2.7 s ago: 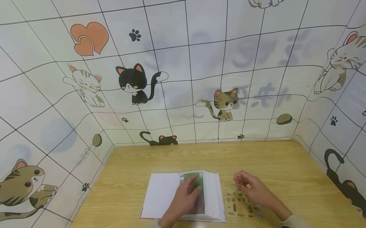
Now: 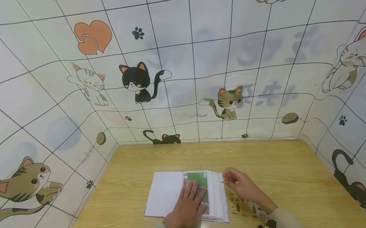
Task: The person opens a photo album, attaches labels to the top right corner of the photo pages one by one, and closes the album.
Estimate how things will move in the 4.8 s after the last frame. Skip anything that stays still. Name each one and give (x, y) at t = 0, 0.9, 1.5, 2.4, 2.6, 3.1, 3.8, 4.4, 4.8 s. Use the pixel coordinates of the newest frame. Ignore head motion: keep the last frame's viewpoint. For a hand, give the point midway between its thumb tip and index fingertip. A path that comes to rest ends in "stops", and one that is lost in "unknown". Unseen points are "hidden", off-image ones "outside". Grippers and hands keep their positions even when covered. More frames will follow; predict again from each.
small brown sticker: (222, 182) (210, 177) (206, 174) (204, 174) stops
right hand: (226, 180) (214, 175) (210, 171) (208, 171) stops

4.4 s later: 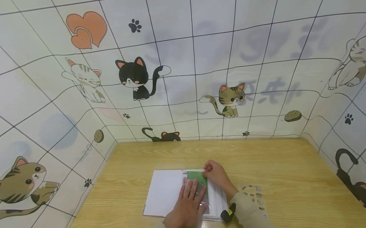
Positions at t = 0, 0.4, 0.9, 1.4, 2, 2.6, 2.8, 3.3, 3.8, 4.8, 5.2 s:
right hand: (206, 172) (206, 172) (206, 172) (207, 171) (207, 171) (210, 171) (210, 172) (211, 172) (211, 172) (215, 186) unknown

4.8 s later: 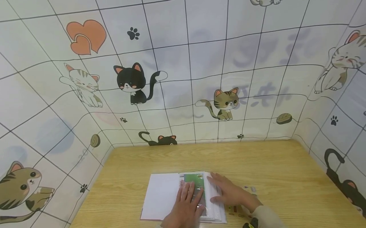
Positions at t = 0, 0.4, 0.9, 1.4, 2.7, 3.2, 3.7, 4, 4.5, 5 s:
left hand: (205, 198) (205, 198) (207, 204) (207, 203) (208, 202) (205, 196) (199, 190) (195, 188) (190, 189) (178, 186)

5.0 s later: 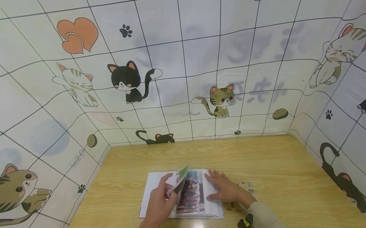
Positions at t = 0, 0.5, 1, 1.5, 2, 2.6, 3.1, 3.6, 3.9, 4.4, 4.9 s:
left hand: (175, 184) (164, 182) (159, 179) (155, 178) (153, 180) (152, 183) (153, 185) (153, 186) (152, 185) (153, 184) (167, 183)

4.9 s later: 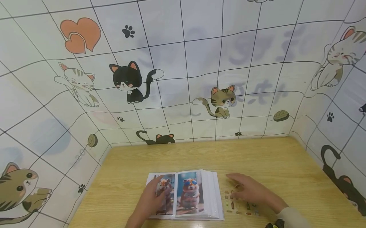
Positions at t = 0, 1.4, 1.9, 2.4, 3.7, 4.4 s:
left hand: (167, 184) (225, 207) (238, 216) unknown
right hand: (231, 185) (242, 188) (242, 187) (242, 187) (240, 178) (242, 178)

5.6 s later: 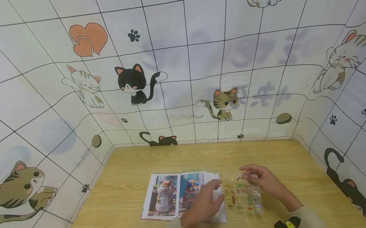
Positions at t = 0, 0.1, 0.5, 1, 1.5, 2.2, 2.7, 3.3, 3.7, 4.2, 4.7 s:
clear sticker sheet: (241, 193) (241, 193) (239, 194) (236, 197) (230, 200) (229, 203) (230, 204) stops
left hand: (225, 189) (225, 187) (221, 179) (220, 179) (219, 179) (220, 181) (222, 182) stops
right hand: (245, 173) (245, 173) (243, 173) (240, 178) (237, 181) (230, 186) (229, 187) stops

